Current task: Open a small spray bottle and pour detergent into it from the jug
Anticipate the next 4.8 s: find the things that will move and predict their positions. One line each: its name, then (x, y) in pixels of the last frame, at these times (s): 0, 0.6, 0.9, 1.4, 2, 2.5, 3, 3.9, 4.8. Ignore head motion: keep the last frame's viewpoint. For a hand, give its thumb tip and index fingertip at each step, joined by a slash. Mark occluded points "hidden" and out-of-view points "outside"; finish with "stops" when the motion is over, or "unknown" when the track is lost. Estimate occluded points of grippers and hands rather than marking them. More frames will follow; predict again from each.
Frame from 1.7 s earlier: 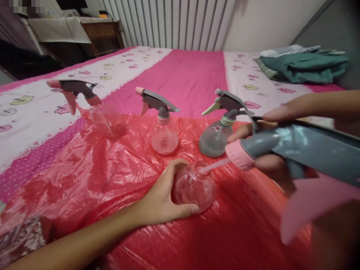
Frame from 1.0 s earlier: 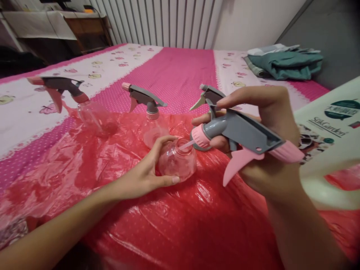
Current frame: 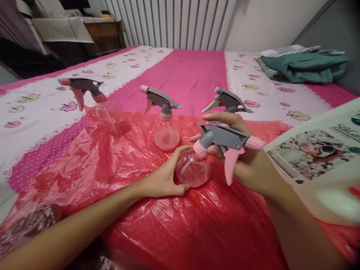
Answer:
clear pink spray bottle body: (193, 168) (189, 167) (189, 168) (191, 168) (186, 169) (172, 175) (178, 174) stops
grey and pink trigger spray head: (226, 140) (208, 139) (211, 142) (204, 143) (194, 141) (176, 143) (181, 150) (192, 150) (186, 142)
left hand: (193, 190)/(196, 146) (188, 188)/(193, 147) (185, 189)/(190, 147) (186, 188)/(195, 148) (184, 187)/(192, 146) (170, 197)/(177, 153) (176, 195)/(183, 153) (178, 192)/(186, 151) (178, 193)/(183, 150)
right hand: (204, 154)/(201, 122) (198, 146)/(194, 125) (200, 151)/(190, 123) (193, 158)/(197, 141) (182, 160)/(187, 148) (162, 166)/(176, 156) (169, 162)/(178, 155) (178, 166)/(187, 154) (172, 162)/(187, 152)

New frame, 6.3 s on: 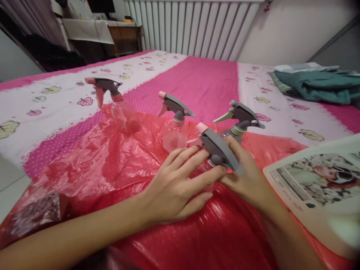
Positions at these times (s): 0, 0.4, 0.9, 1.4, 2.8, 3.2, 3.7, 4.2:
clear pink spray bottle body: (207, 178) (204, 180) (204, 181) (229, 179) (243, 182) (248, 181) (242, 182) (235, 179)
grey and pink trigger spray head: (218, 149) (219, 147) (218, 148) (231, 144) (243, 152) (249, 153) (250, 153) (248, 151)
left hand: (211, 191)/(224, 170) (207, 184)/(221, 169) (206, 186)/(223, 168) (229, 178)/(246, 169) (236, 172)/(237, 184) (241, 170)/(237, 161) (244, 177)/(240, 158) (235, 171)/(231, 155)
right hand: (198, 171)/(214, 161) (216, 165)/(206, 148) (214, 161)/(208, 153) (246, 162)/(251, 151) (263, 169)/(247, 161) (262, 168)/(254, 156) (263, 172)/(252, 157) (248, 164)/(239, 145)

